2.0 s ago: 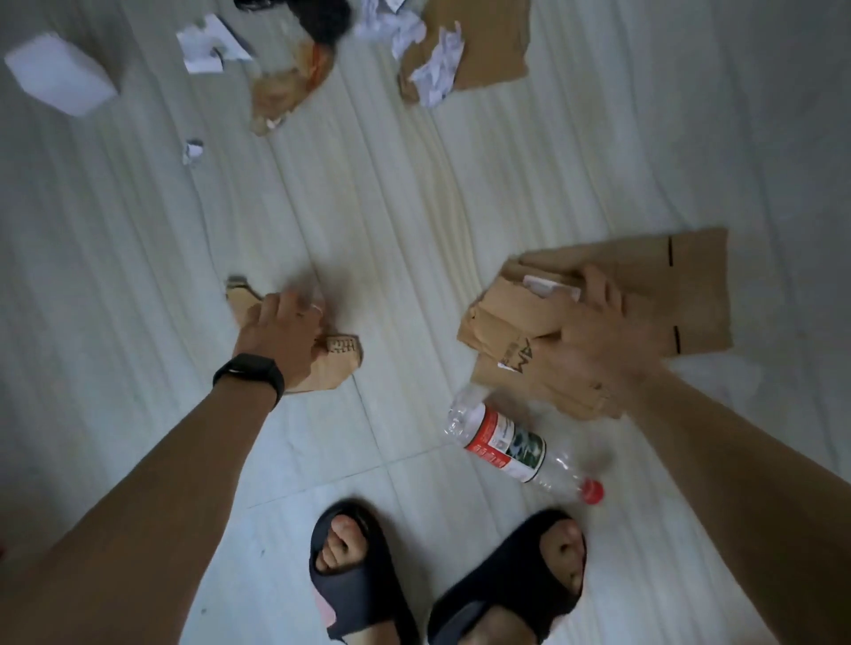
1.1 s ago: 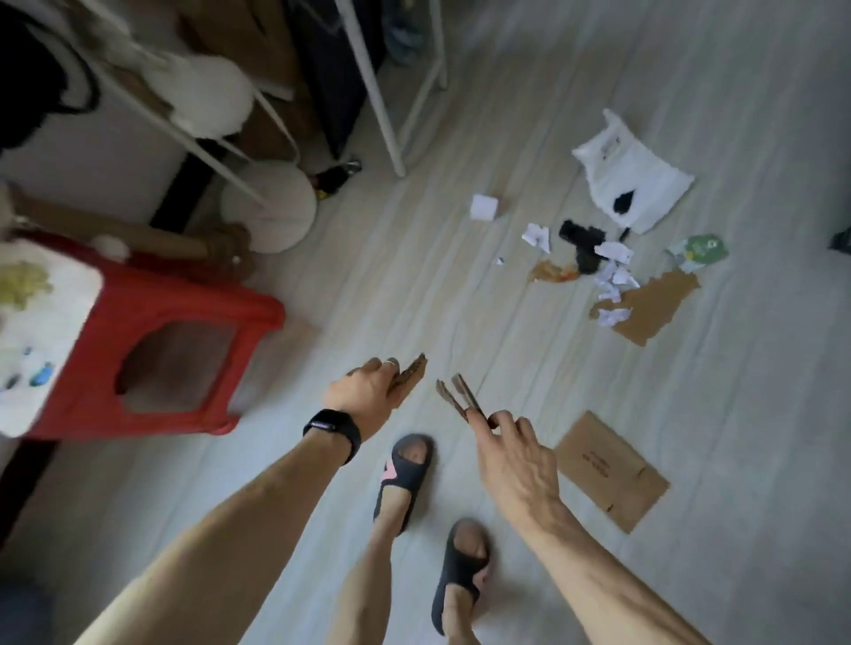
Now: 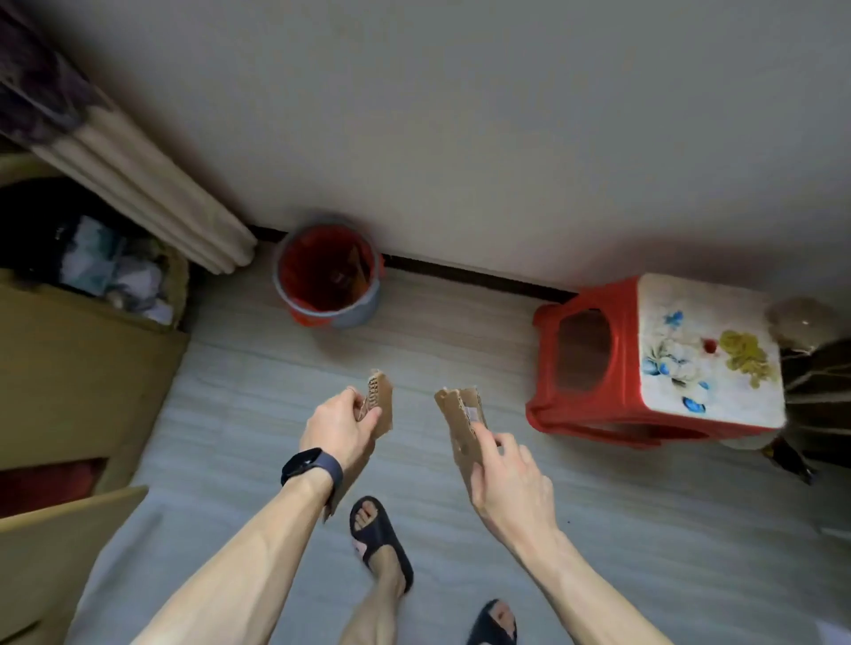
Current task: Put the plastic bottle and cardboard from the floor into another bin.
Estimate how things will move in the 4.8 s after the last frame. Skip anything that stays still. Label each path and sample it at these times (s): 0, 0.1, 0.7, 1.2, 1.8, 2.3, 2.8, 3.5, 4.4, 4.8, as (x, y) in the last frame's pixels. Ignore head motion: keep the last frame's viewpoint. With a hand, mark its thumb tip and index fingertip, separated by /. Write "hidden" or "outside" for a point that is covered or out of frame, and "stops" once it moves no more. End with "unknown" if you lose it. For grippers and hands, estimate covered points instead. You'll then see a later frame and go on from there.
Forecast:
small torn cardboard piece: (370, 426) (341, 395) (290, 300) (271, 236) hidden hidden hidden hidden hidden hidden
folded cardboard with label: (463, 426) (438, 397) (360, 258) (334, 259) (321, 271) (321, 271) (321, 271) hidden hidden hidden
left hand: (377, 405)/(361, 413) (347, 373)/(333, 384) (277, 273)/(268, 286) (281, 291)/(278, 295) (284, 317)/(280, 286) (297, 295)/(304, 275) (414, 282)/(438, 257) outside outside outside
right hand: (478, 465)/(475, 417) (446, 412)/(447, 372) (355, 237)/(352, 209) (315, 227)/(319, 216) (325, 286)/(338, 271) (336, 284)/(340, 268) (456, 320)/(477, 306) outside outside outside

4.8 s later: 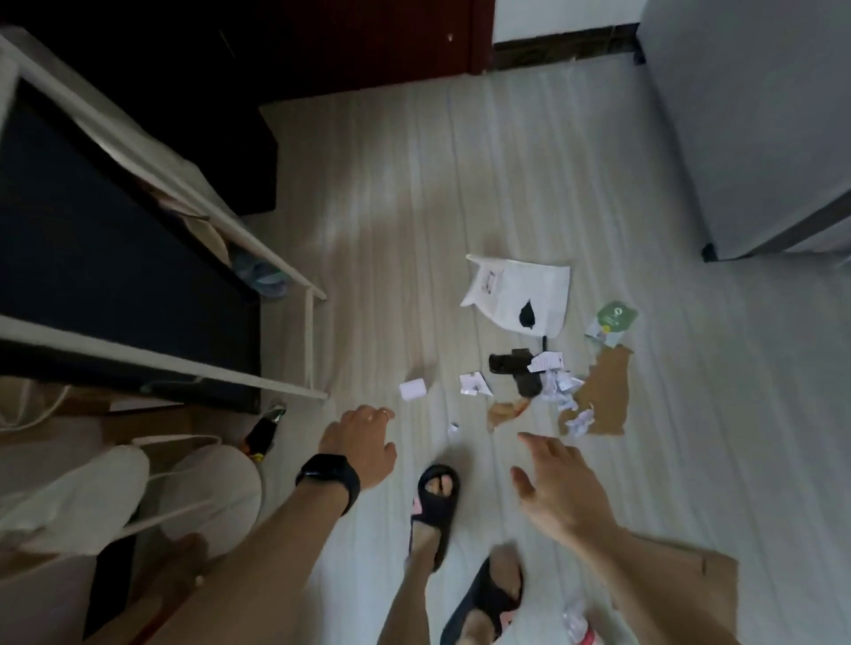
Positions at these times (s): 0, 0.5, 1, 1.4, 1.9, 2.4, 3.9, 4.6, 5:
white foam block: (412, 388) (412, 388) (422, 389) (436, 403) (462, 400) (718, 521) outside outside hidden
crumpled brown tape: (507, 412) (507, 412) (513, 415) (481, 405) (583, 473) (727, 570) outside hidden hidden
torn white paper scrap: (475, 384) (475, 384) (475, 384) (475, 384) (492, 415) (737, 580) hidden hidden hidden
left hand: (391, 438)/(391, 407) (423, 410)/(429, 386) (426, 400)/(431, 391) (439, 407)/(433, 389) (468, 408)/(461, 387) (713, 529)/(726, 500) outside (702, 584)/(724, 586) (557, 426)/(570, 411)
right hand: (513, 465)/(523, 428) (494, 424)/(505, 403) (497, 434)/(498, 417) (477, 408)/(476, 404) (497, 423)/(492, 411) (721, 567)/(736, 566) outside outside/(722, 642) (604, 487)/(618, 469)

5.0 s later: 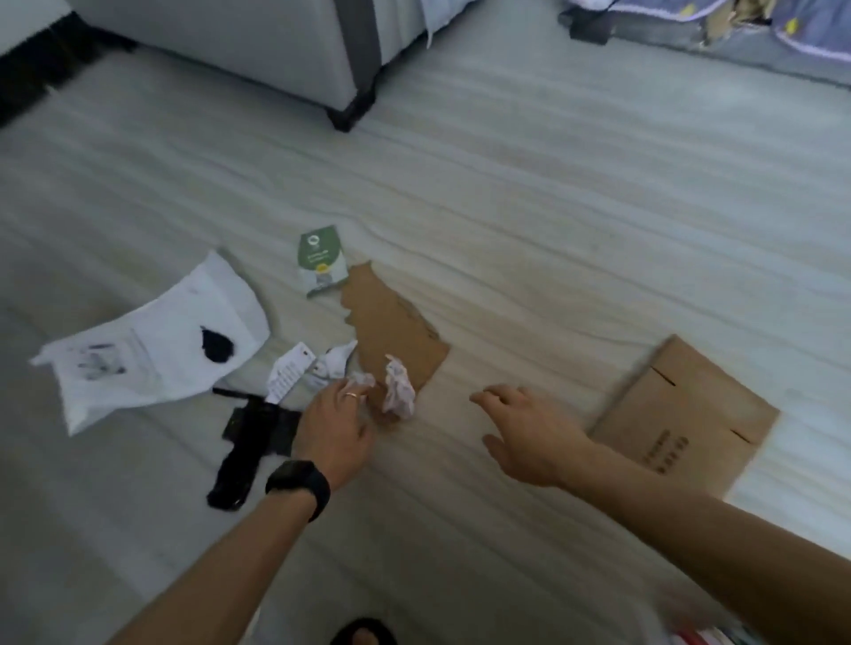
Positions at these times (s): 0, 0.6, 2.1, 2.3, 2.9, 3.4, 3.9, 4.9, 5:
crumpled printed white paper: (334, 366) (357, 389) outside outside outside stops
crumpled white paper strip: (398, 386) (412, 399) outside outside outside stops
black plastic wrapper: (250, 444) (250, 444) (250, 444) (250, 444) (250, 444) (250, 444) (250, 444) (329, 460) (354, 448)
tiny crumpled paper scrap: (247, 617) (247, 617) hidden hidden hidden hidden hidden (277, 534) (282, 470)
left hand: (365, 427)/(363, 390) (335, 405)/(359, 378) outside outside outside (360, 470)/(366, 453) (285, 562)/(259, 538) (270, 517)/(271, 506) (279, 452)/(264, 431)
right hand: (482, 431)/(470, 387) (410, 408)/(407, 399) outside outside outside (455, 442)/(437, 411) (269, 491)/(256, 438) (356, 455)/(338, 438) (375, 444)/(356, 421)

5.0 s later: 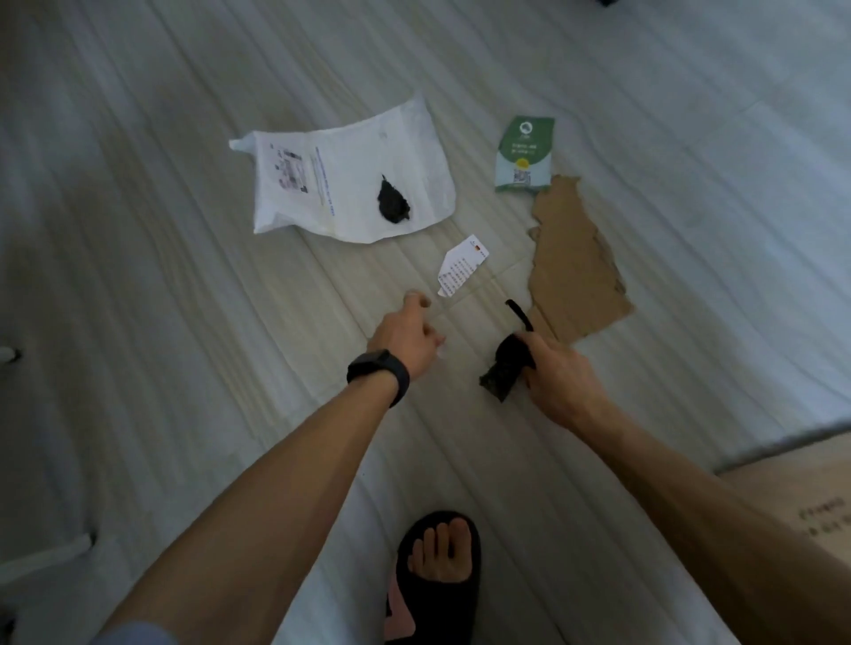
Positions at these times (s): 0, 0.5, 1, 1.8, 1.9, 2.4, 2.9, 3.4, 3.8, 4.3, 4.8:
black plastic wrapper: (508, 363) (570, 345) outside outside outside outside stops
white printed tag: (461, 265) (476, 258) outside outside hidden hidden hidden hidden hidden hidden hidden
white plastic mailer bag: (350, 177) (350, 177) (350, 177) (350, 177) (350, 177) (350, 177) (350, 177) (348, 177) (355, 175) (395, 264) (781, 422)
green and white card: (525, 153) (525, 153) (525, 153) (525, 153) (525, 153) (525, 153) (525, 153) (525, 153) (514, 159) (540, 308) outside
small black plastic scrap: (392, 202) (392, 202) (392, 202) (392, 202) (392, 202) (392, 202) (392, 202) (392, 202) (396, 201) (452, 280) hidden
left hand: (440, 333)/(428, 307) (469, 272)/(454, 272) (837, 366)/(830, 359) outside outside outside (559, 332)/(567, 317) (423, 225)/(414, 192) (422, 231)/(410, 198) (466, 293)/(454, 302) outside/(822, 505)
right hand: (530, 370)/(518, 339) (596, 340)/(584, 316) outside outside outside outside (736, 410)/(724, 373) (527, 254)/(543, 209) (504, 209)/(521, 167) (574, 324)/(551, 313) outside

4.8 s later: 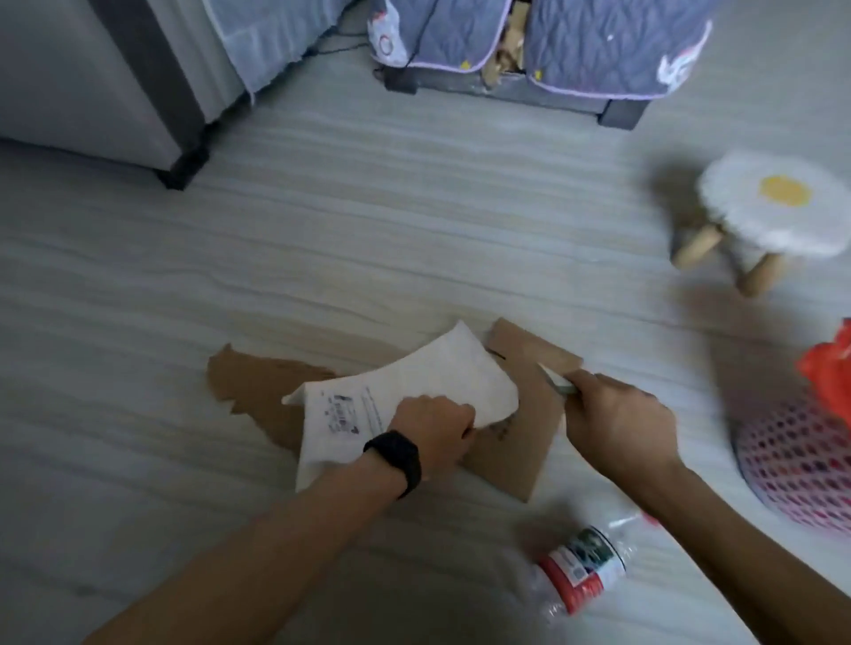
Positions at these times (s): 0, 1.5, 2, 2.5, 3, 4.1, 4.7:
white plastic mailer bag: (392, 399) (624, 481) (738, 589) outside outside (747, 638) outside
green and white card: (557, 380) outside stops
left hand: (474, 420)/(455, 429) (511, 410)/(482, 369) (626, 450)/(604, 440) (590, 498)/(592, 480) (539, 480)/(548, 472) (558, 536)/(572, 530) (578, 547)/(595, 513)
right hand: (578, 396)/(567, 390) (610, 459)/(620, 432) (655, 484)/(626, 461) (629, 510)/(620, 468) (636, 522)/(626, 515) (678, 596)/(667, 584) (657, 598)/(656, 564)

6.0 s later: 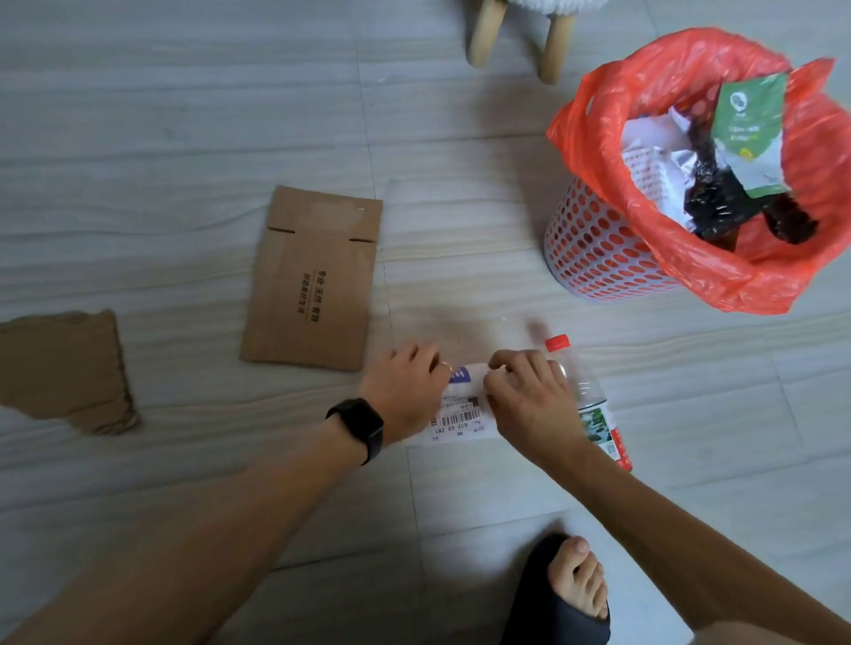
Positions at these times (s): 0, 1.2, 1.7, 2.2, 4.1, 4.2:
white plastic mailer bag: (456, 406) (453, 452) (452, 461) (450, 481) (666, 161) (680, 169)
left hand: (438, 391)/(439, 369) (433, 478)/(433, 474) (410, 512)/(424, 459) (391, 519)/(416, 491) (666, 219)/(646, 204) (679, 202)/(652, 194)
right hand: (495, 381)/(497, 380) (469, 501)/(467, 467) (485, 503)/(475, 469) (498, 514)/(473, 480) (653, 223)/(646, 210) (664, 220)/(652, 215)

